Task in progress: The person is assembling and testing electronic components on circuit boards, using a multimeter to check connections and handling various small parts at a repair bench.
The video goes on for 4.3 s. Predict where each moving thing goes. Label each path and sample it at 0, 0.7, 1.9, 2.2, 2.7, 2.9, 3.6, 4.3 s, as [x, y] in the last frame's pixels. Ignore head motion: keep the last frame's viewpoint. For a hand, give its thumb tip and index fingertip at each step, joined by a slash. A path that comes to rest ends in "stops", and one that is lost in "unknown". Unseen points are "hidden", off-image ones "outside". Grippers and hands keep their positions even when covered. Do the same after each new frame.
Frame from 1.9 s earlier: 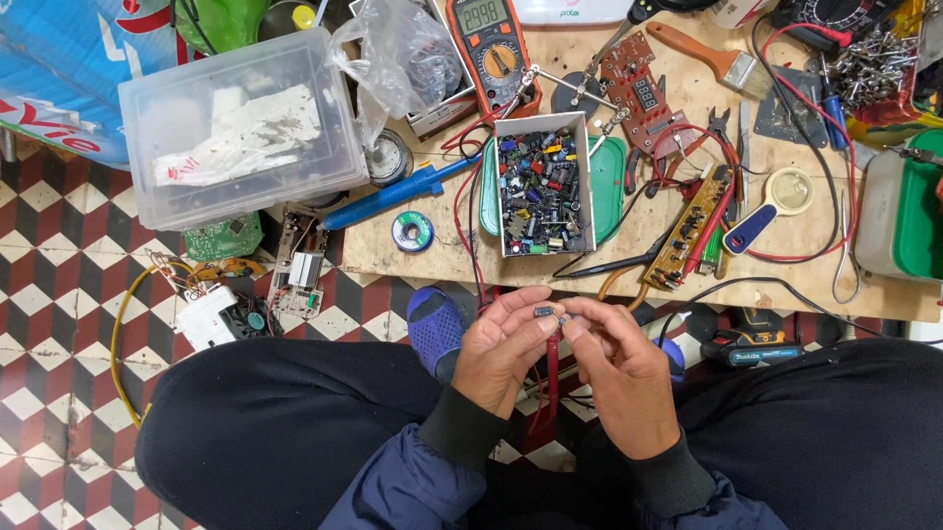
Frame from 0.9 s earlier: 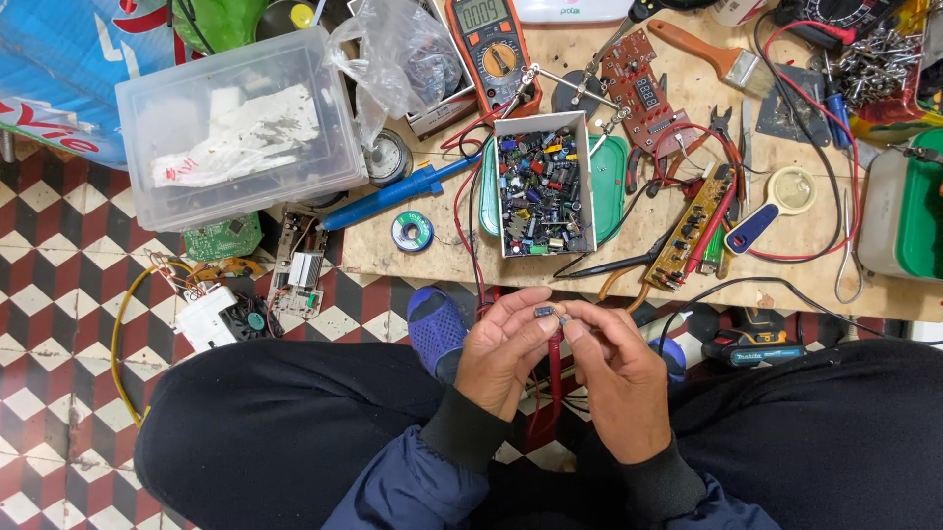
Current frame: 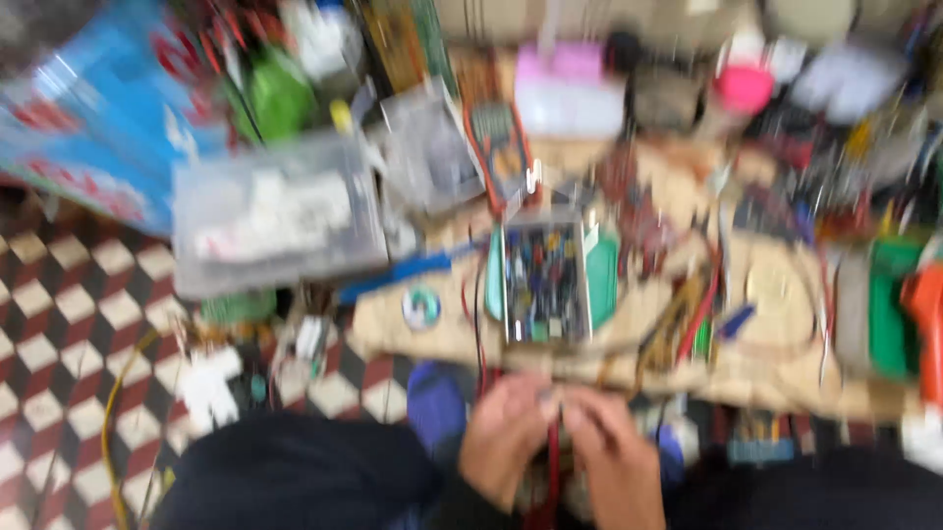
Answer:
small dark capacitor: [547, 395] [546, 377] [539, 378] stops
red multimeter probe: [554, 446] [554, 408] [549, 413] stops
left hand: [550, 406]/[542, 382] [552, 385]/[552, 362] [546, 386]/[543, 363] stops
right hand: [574, 416]/[566, 397] [569, 390]/[563, 373] [560, 391]/[552, 373] stops

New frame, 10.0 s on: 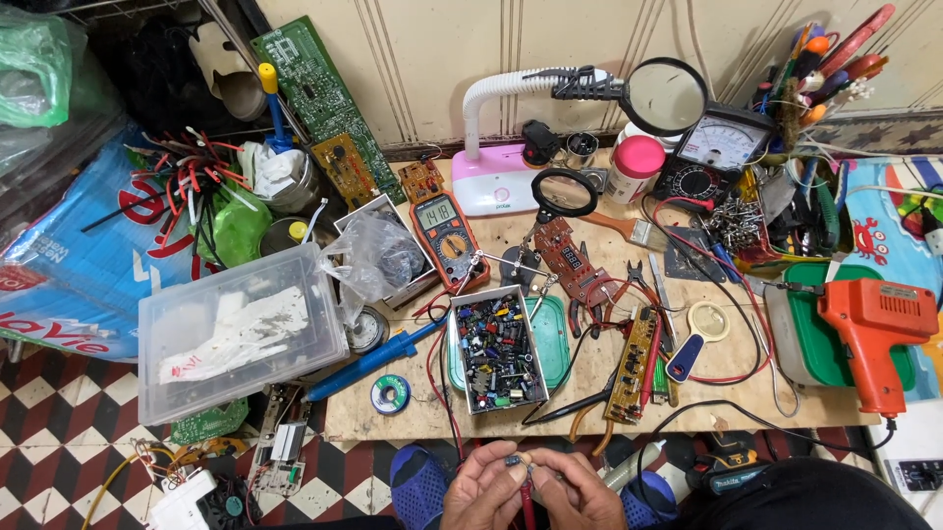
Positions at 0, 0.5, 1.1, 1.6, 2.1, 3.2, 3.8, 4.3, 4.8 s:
small dark capacitor: [513, 459] [513, 459] [513, 460] [501, 454] [488, 447] hidden hidden hidden hidden
cream magnifying glass with blue handle: [698, 334] [698, 334] [698, 334] [698, 334] [698, 334] [739, 331] [556, 484] [537, 488] [531, 485]
left hand: [519, 468]/[514, 446] [519, 467]/[514, 445] [520, 465]/[514, 446] [509, 464]/[504, 446] [497, 454]/[488, 440] [517, 431]/[533, 402] [516, 442]/[532, 409] [518, 448]/[526, 409] [519, 448]/[522, 414]
right hand: [535, 471]/[525, 454] [535, 471]/[526, 454] [535, 471]/[525, 455] [523, 496]/[520, 469] [527, 527]/[521, 511] [763, 333]/[761, 346] [561, 491]/[542, 513] [541, 497]/[529, 486] [536, 495]/[525, 478]

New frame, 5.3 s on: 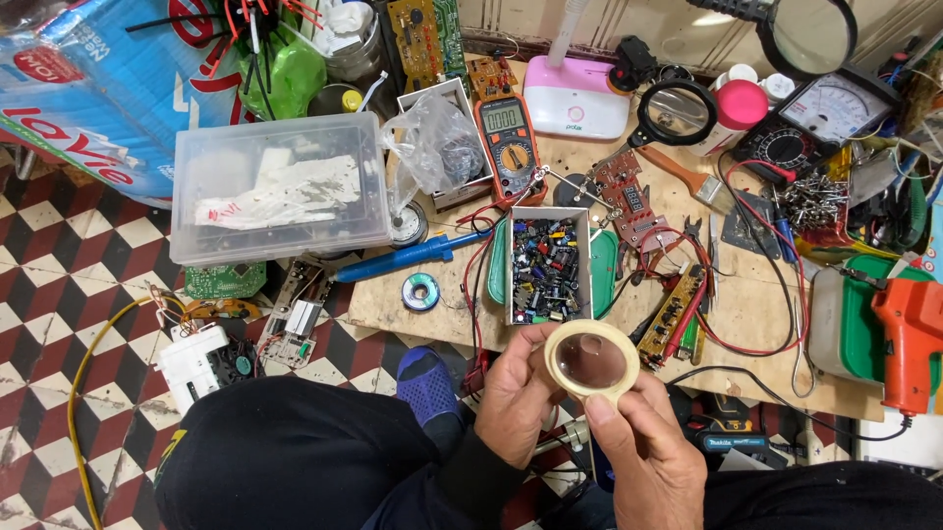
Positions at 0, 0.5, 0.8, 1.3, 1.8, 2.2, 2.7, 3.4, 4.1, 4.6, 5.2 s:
small dark capacitor: hidden hidden hidden hidden hidden hidden hidden hidden [516, 323] [537, 329] [611, 362]
cream magnifying glass with blue handle: [597, 393] [585, 394] [587, 393] [586, 394] [590, 395] [585, 395] [585, 398] [593, 395] [771, 296] [775, 307] [775, 307]
long yellow and green circuit board: [669, 317] [669, 317] [669, 317] [669, 317] [669, 317] [669, 317] [669, 317] [669, 317] [669, 317] [675, 305] [757, 341]
left hand: [565, 358]/[569, 335] [561, 352]/[564, 332] [568, 359]/[564, 335] [562, 356]/[565, 340] [561, 357]/[564, 337] [561, 357]/[561, 336] [561, 356]/[559, 337] [563, 356]/[561, 335] [504, 328]/[507, 320] [524, 335]/[530, 328] [601, 362]/[610, 355]
right hand: [593, 402]/[583, 393] [582, 406]/[573, 387] [583, 404]/[574, 388] [582, 404]/[572, 389] [585, 406]/[575, 390] [583, 405]/[572, 394] [582, 409]/[573, 395] [587, 406]/[576, 392] [762, 301]/[763, 299] [634, 322]/[671, 332] [757, 378]/[766, 368]

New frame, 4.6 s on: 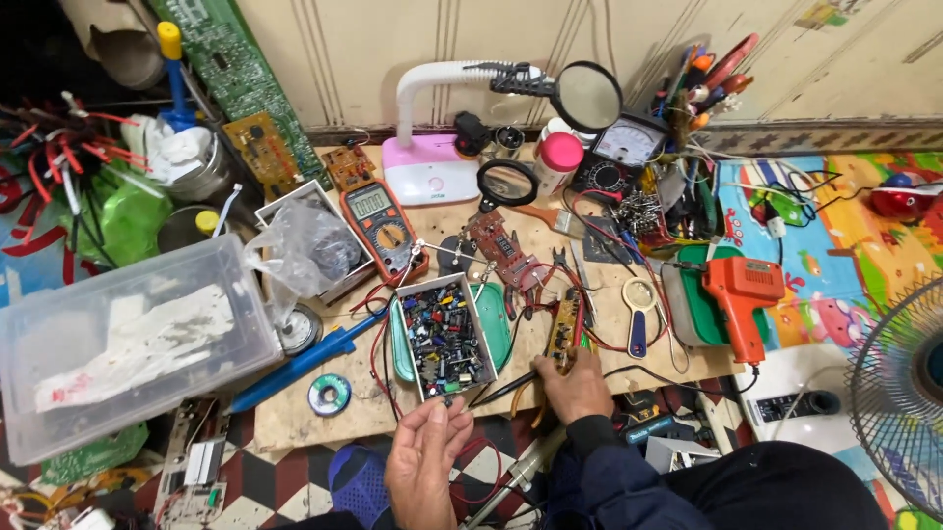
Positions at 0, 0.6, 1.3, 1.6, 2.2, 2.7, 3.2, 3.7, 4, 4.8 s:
small dark capacitor: [448, 400] [518, 413] [569, 270] [508, 225] [453, 222] [477, 228] [505, 241] [500, 246] [516, 236] [499, 250]
long yellow and green circuit board: [564, 333] [630, 357] [670, 317] [547, 248] [452, 200] [490, 204] [536, 228] [526, 239] [512, 245] [486, 265]
left hand: [437, 412]/[443, 400] [509, 417]/[517, 405] [555, 272]/[558, 257] [493, 230]/[496, 217] [440, 227]/[446, 215] [462, 233]/[470, 225] [488, 248]/[491, 240] [480, 250]/[488, 250] [480, 246]/[489, 241] [487, 261]/[486, 230]
right hand: [537, 356]/[572, 352] [637, 383]/[644, 368] [589, 346]/[563, 295] [527, 280]/[501, 243] [482, 253]/[484, 217] [504, 251]/[508, 215] [515, 256]/[510, 231] [505, 260]/[504, 234] [521, 252]/[523, 232] [512, 260]/[512, 252]

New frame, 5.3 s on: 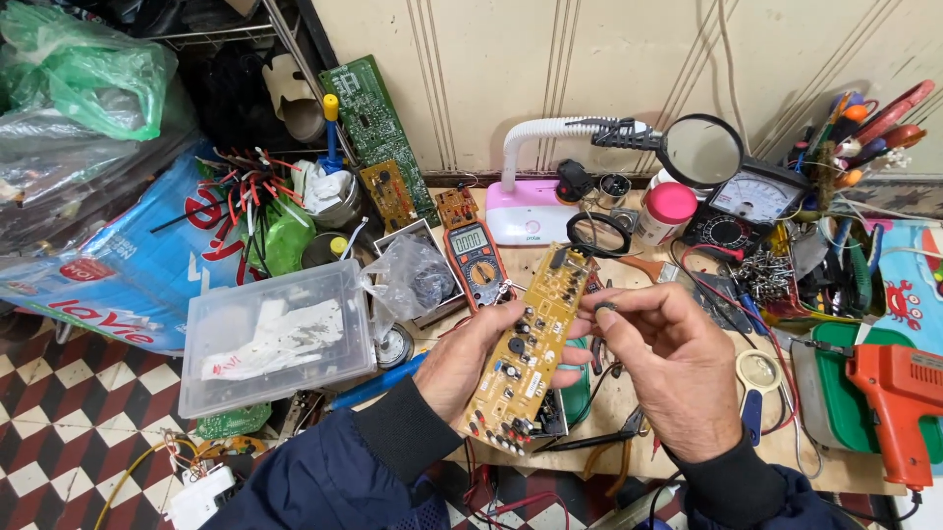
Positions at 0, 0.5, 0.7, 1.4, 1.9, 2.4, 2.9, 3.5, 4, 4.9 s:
small dark capacitor: [604, 306] [609, 297] [605, 302] [592, 317] [587, 322] [591, 321] [592, 321] [592, 321] [589, 323] [604, 322]
long yellow and green circuit board: [532, 346] [528, 349] [530, 349] [531, 363] [529, 365] [537, 353] [540, 350] [543, 353] [539, 354] [538, 371]
left hand: [521, 301]/[573, 307] [515, 300]/[571, 324] [513, 302]/[572, 321] [516, 314]/[576, 342] [520, 313]/[578, 335] [527, 313]/[562, 318] [529, 317]/[554, 317] [530, 318]/[552, 323] [526, 318]/[555, 321] [532, 335]/[543, 345]
right hand: [606, 316]/[608, 315] [622, 308]/[616, 292] [618, 310]/[605, 291] [608, 321]/[596, 310] [605, 328]/[591, 313] [609, 329]/[598, 313] [611, 329]/[600, 313] [610, 329]/[598, 309] [607, 330]/[596, 315] [622, 330]/[619, 323]

